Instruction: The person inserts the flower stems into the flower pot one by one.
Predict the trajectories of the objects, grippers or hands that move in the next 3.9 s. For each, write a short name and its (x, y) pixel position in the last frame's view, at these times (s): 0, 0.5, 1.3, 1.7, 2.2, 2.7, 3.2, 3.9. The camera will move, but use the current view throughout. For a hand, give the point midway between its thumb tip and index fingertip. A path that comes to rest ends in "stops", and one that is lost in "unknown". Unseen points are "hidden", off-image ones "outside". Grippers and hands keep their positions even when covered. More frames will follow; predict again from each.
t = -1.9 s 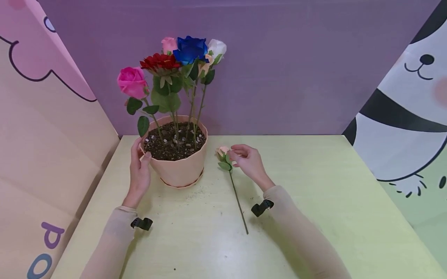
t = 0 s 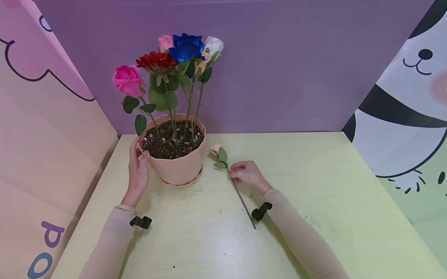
peach rose: (230, 175) (233, 165) (252, 119) (253, 85) (208, 71) (170, 96) (175, 101) (187, 100)
right hand: (237, 170) (240, 162) (255, 125) (253, 97) (216, 88) (187, 106) (189, 122) (194, 123)

